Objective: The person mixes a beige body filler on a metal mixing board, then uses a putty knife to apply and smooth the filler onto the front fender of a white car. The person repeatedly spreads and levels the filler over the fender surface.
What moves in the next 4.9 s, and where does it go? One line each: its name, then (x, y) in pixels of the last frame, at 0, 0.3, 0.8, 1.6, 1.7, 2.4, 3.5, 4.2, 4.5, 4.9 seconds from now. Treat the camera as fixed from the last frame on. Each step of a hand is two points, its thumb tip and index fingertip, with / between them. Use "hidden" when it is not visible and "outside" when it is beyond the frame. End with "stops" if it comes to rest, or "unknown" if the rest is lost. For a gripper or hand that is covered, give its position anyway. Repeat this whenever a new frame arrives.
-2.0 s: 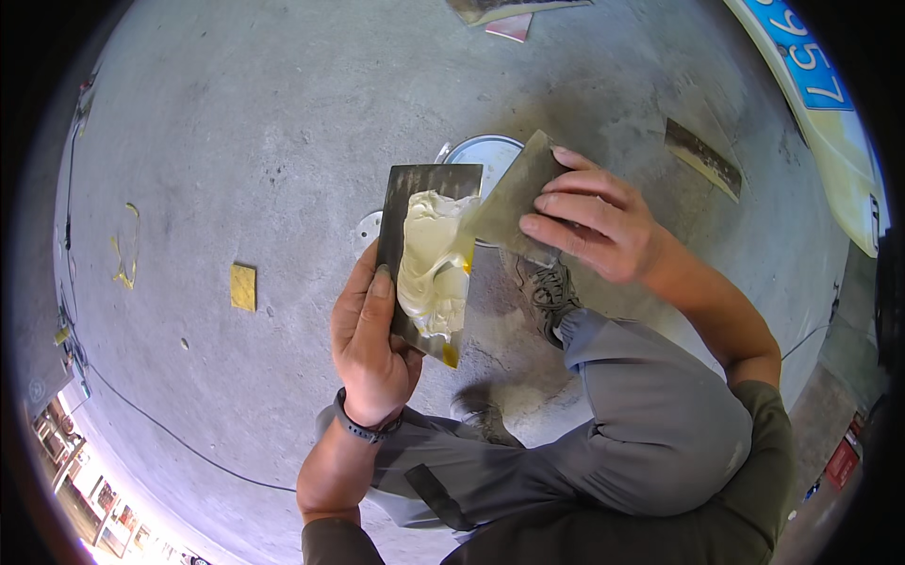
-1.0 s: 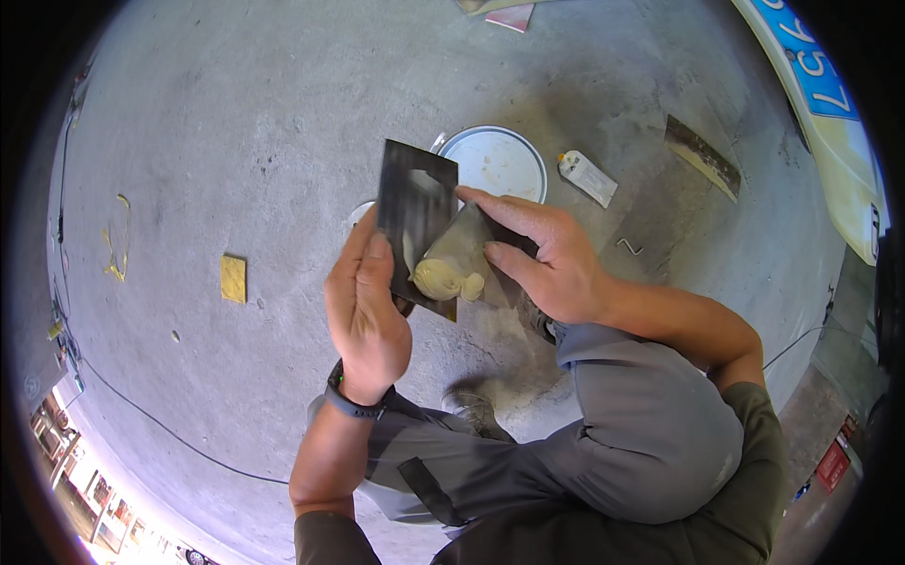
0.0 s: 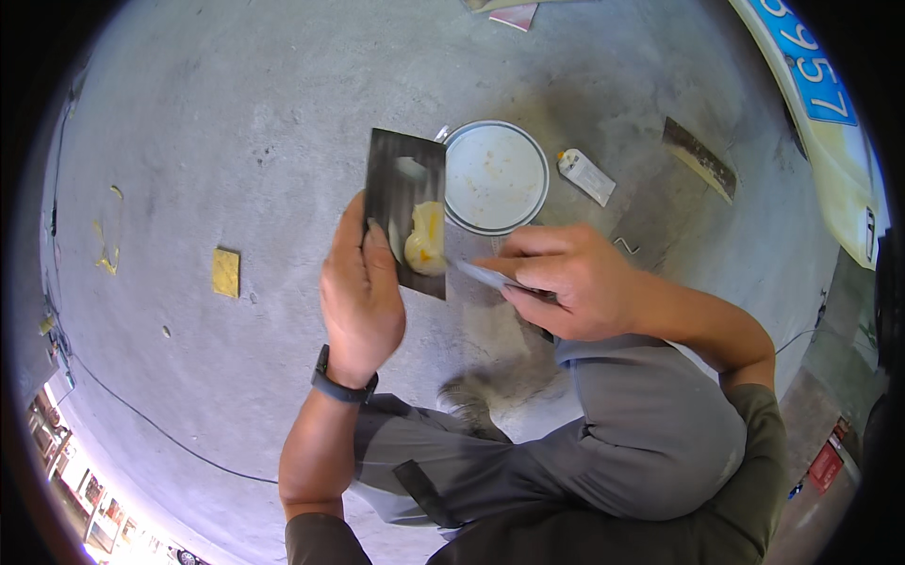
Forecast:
small rectangular metal mixing board: (406, 212) (407, 217) (410, 220) (415, 221) (432, 226) (421, 226) (430, 220) (416, 247) (412, 229) (423, 235)
small putty knife blade: (495, 278) (490, 273) (483, 281) (495, 227) (482, 234) (484, 214) (482, 179) (515, 196) (543, 166) (467, 249)
left hand: (378, 233)/(376, 194) (371, 234)/(373, 202) (373, 234)/(375, 203) (379, 242)/(378, 195) (385, 244)/(386, 200) (384, 244)/(383, 201) (386, 247)/(381, 195) (349, 269)/(374, 226) (351, 253)/(366, 204) (371, 253)/(388, 210)
right hand: (523, 272)/(510, 259) (518, 287)/(507, 279) (523, 268)/(516, 262) (521, 242)/(512, 234) (524, 246)/(523, 244) (519, 232)/(504, 214) (529, 209)/(507, 190) (547, 226)/(519, 218) (567, 172)/(553, 116) (491, 247)/(462, 184)

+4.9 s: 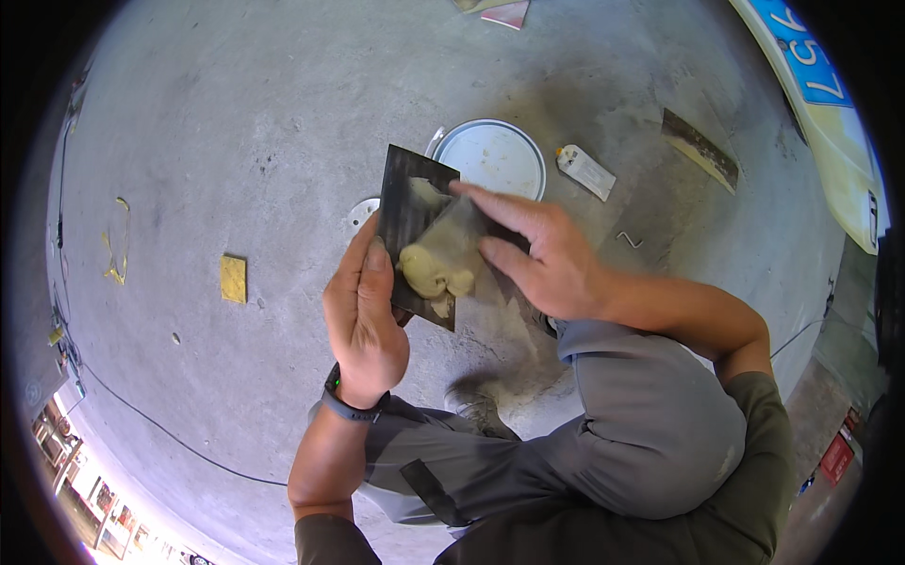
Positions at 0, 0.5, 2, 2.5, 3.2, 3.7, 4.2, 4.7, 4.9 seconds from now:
small rectangular metal mixing board: (420, 234) (400, 222) (418, 223) (402, 221) (408, 237) (432, 238) (426, 189) (468, 190) (468, 190)
small putty knife blade: (464, 247) (451, 249) (467, 263) (454, 264) (515, 191) (481, 211) (506, 266) (638, 223) (642, 237)
long wide metal scraper: (484, 4) (484, 4) (484, 4) (484, 4) (484, 4) (484, 4) (484, 4) (484, 4) outside
left hand: (369, 253)/(385, 212) (351, 256)/(373, 219) (379, 239)/(376, 202) (362, 236)/(367, 203) (352, 255)/(375, 222) (399, 246)/(423, 208) (387, 211)/(393, 191) (440, 62)/(420, 52) (447, 16)/outside
right hand: (488, 245)/(457, 184) (491, 284)/(449, 278) (504, 265)/(474, 261) (512, 259)/(475, 253) (548, 208)/(515, 203) (503, 204)/(486, 151) (520, 259)/(483, 209) (642, 224)/(613, 167) (647, 230)/(620, 181)

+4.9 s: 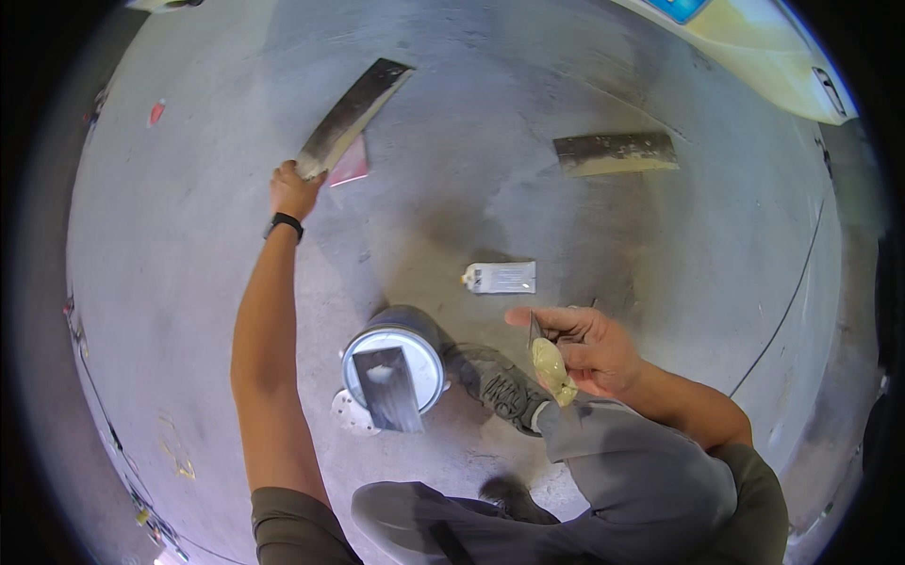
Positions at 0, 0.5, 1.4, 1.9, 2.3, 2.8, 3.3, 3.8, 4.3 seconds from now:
small putty knife blade: (549, 363) (547, 364) outside hidden hidden hidden hidden hidden hidden
long wide metal scraper: (352, 116) (353, 113) outside hidden hidden hidden hidden hidden hidden
left hand: (325, 172)/(292, 163) (331, 161)/(289, 150) outside unknown
right hand: (549, 358)/(510, 313) (547, 360)/(507, 317) outside unknown

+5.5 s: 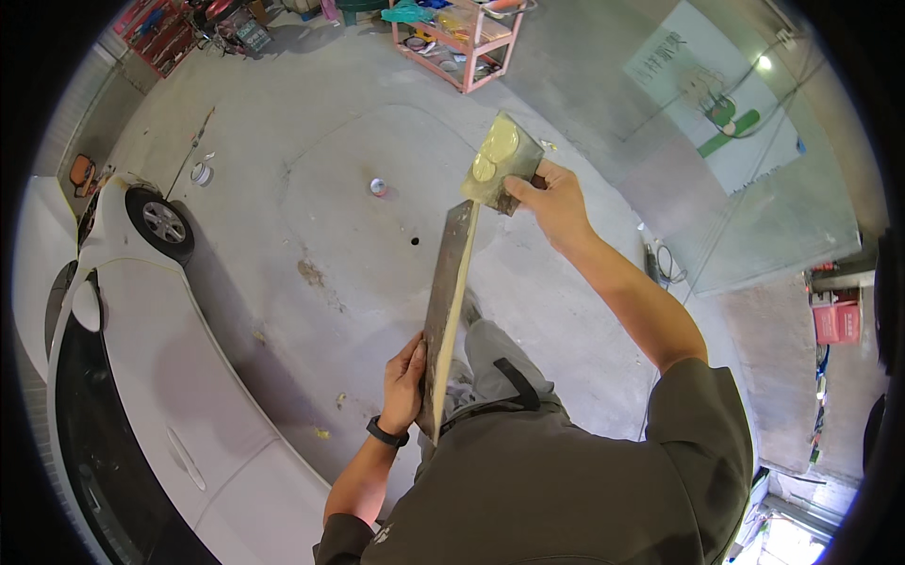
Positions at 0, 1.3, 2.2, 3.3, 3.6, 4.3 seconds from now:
small putty knife blade: (502, 164) (194, 113) (169, 103) (187, 150) (187, 155) (194, 154)
long wide metal scraper: (448, 314) (225, 98) (164, 125) (178, 164) (175, 161) (184, 162)
left hand: (420, 342)/(428, 328) (226, 111)/(237, 100) (163, 136)/(164, 140) (194, 184)/(191, 192) (186, 190)/(185, 195) (143, 178)/(142, 180)
right hand: (505, 178)/(502, 173) (195, 112)/(196, 114) (167, 100)/(165, 107) (180, 150)/(184, 149) (180, 153)/(185, 153) (186, 153)/(190, 154)

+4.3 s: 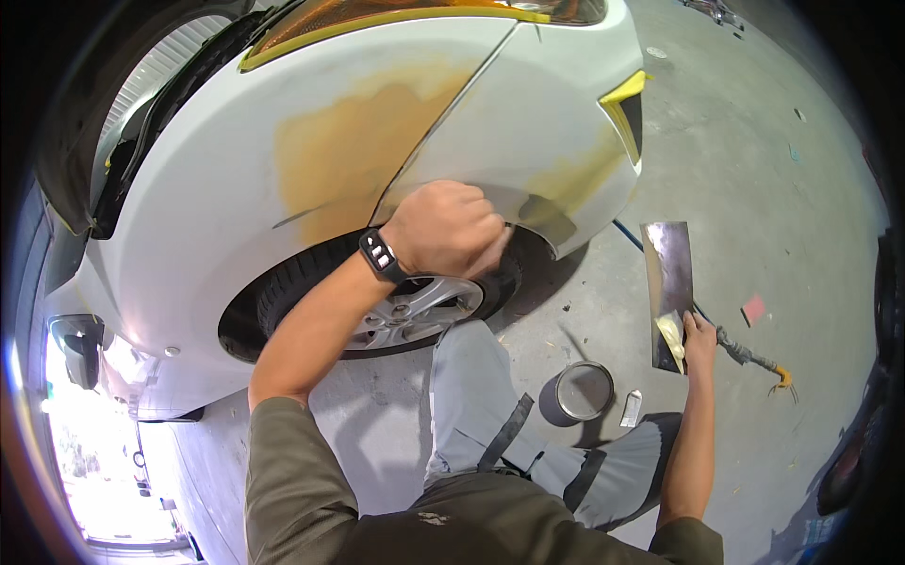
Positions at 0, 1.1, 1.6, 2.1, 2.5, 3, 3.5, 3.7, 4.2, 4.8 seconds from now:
small putty knife blade: (673, 339) (665, 320) (658, 316) (668, 318) (674, 321) (655, 359) (630, 376) (633, 377) (545, 435) (590, 413)
long wide metal scraper: (669, 294) (660, 278) (655, 275) (663, 281) (669, 281) (630, 308) (562, 365) (571, 362) (607, 360) (583, 385)
left hand: (514, 229)/(478, 240) (373, 261)/(367, 194) (415, 200)/(404, 102) (329, 276)/(334, 224) (305, 285)/(290, 229) (464, 371)/(491, 347) (541, 356)/(535, 344) (542, 358)/(551, 342) (570, 377)/(596, 364) (549, 395)/(575, 376)
right hand: (686, 312)/(683, 317) (681, 297)/(678, 306) (676, 293)/(675, 301) (683, 295)/(681, 303) (688, 298)/(688, 304) (662, 324)/(670, 336) (643, 339)/(638, 354) (647, 366)/(641, 361) (537, 467)/(509, 459) (589, 455)/(567, 437)

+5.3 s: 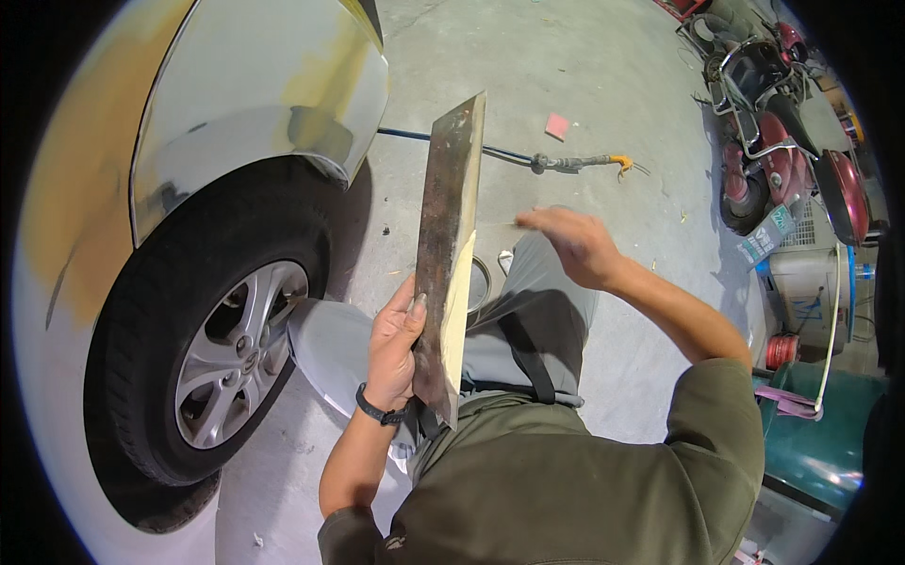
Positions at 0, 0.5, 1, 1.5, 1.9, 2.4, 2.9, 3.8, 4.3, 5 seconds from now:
small putty knife blade: (526, 223) (529, 204) (555, 190) (510, 219) (592, 115) (597, 111) (586, 111) (68, 346) (74, 315) (74, 222)
long wide metal scraper: (447, 257) (435, 253) (432, 238) (439, 232) (500, 243) (493, 247) (472, 249) (432, 251) stops
left hand: (420, 302)/(428, 268) (413, 283)/(421, 259) (414, 275)/(421, 244) (425, 268)/(430, 237) (466, 299)/(461, 257) (455, 302)/(448, 259) (435, 299)/(445, 264) (418, 281)/(430, 263) (416, 284)/(429, 268) (418, 287)/(431, 271)
right hand: (547, 235)/(519, 219) (542, 228)/(535, 208) (565, 213)/(559, 182) (541, 235)/(525, 205) (625, 143)/(596, 116) (649, 153)/(598, 114) (602, 125)/(612, 105) (73, 313)/(52, 308) (83, 273)/(65, 262) (79, 164)/(53, 160)

